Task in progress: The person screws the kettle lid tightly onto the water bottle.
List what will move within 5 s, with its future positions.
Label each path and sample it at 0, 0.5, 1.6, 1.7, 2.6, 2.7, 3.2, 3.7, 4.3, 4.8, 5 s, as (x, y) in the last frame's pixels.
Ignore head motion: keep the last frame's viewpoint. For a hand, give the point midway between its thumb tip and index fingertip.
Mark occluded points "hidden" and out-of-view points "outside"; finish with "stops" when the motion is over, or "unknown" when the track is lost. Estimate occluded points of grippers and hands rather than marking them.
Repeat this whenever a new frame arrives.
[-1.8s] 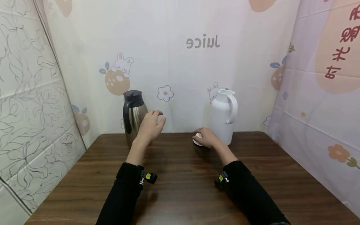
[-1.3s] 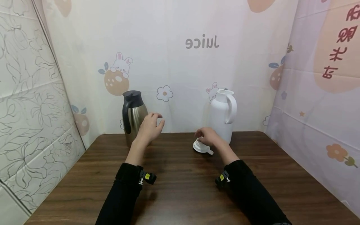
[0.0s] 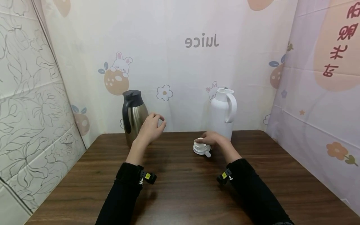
white kettle lid: (201, 147) (199, 147) (200, 131) (200, 130) (199, 123) (200, 122) (204, 120) (208, 116) (241, 103) (265, 103) (268, 104)
left hand: (170, 121) (171, 122) (172, 121) (172, 122) (172, 122) (172, 122) (173, 122) (173, 123) (175, 125) (177, 126) (180, 127)
right hand: (204, 141) (202, 145) (202, 127) (203, 126) (208, 114) (208, 113) (209, 111) (212, 105) (250, 91) (278, 92) (281, 94)

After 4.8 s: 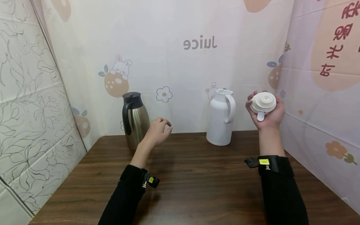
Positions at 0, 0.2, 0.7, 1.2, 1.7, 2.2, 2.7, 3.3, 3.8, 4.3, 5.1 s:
white kettle lid: (263, 103) (266, 104) (268, 106) (272, 108) (271, 106) (271, 107) (270, 107) (268, 107) (267, 107) (265, 107) (262, 107)
white thermos kettle: (220, 117) (220, 117) (220, 117) (220, 117) (220, 117) (220, 118) (219, 122) (216, 122) (214, 124) (208, 129) (198, 135)
left hand: (177, 127) (179, 127) (199, 119) (219, 104) (229, 105) (232, 107) (220, 105) (215, 107) (211, 110) (201, 114) (186, 120)
right hand: (276, 92) (278, 94) (281, 96) (284, 97) (284, 97) (283, 97) (281, 97) (279, 97) (279, 96) (277, 96) (274, 96)

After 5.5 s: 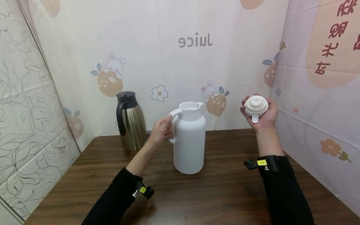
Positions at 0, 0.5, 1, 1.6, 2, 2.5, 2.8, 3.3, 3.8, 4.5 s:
white kettle lid: (256, 106) (254, 106) (247, 105) (229, 101) (208, 101) (195, 100) (190, 100) (184, 103) (182, 106) (181, 107)
white thermos kettle: (189, 138) (184, 144) stops
left hand: (175, 123) (166, 125) stops
right hand: (266, 95) (264, 95) (257, 94) (236, 89) (212, 90) (195, 92) (187, 94) (178, 100) (175, 106) (174, 109)

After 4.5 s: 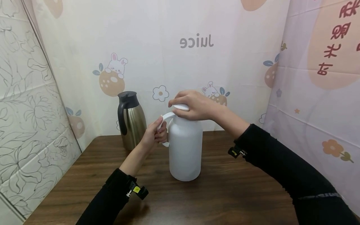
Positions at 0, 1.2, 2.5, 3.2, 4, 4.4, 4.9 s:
white thermos kettle: (186, 144) (193, 149) (191, 148) stops
right hand: (177, 109) (185, 111) (182, 110) (181, 110) (180, 109) (180, 104) (182, 107)

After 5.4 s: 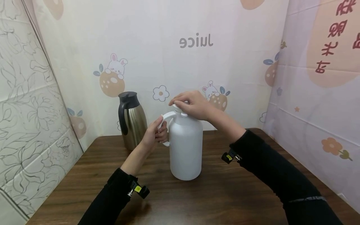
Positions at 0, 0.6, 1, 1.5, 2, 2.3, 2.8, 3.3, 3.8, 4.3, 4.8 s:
right hand: (178, 104) (181, 106) (179, 106) (175, 107) (175, 110) (173, 108) (176, 110) (174, 106) (178, 107) (176, 111) (176, 108)

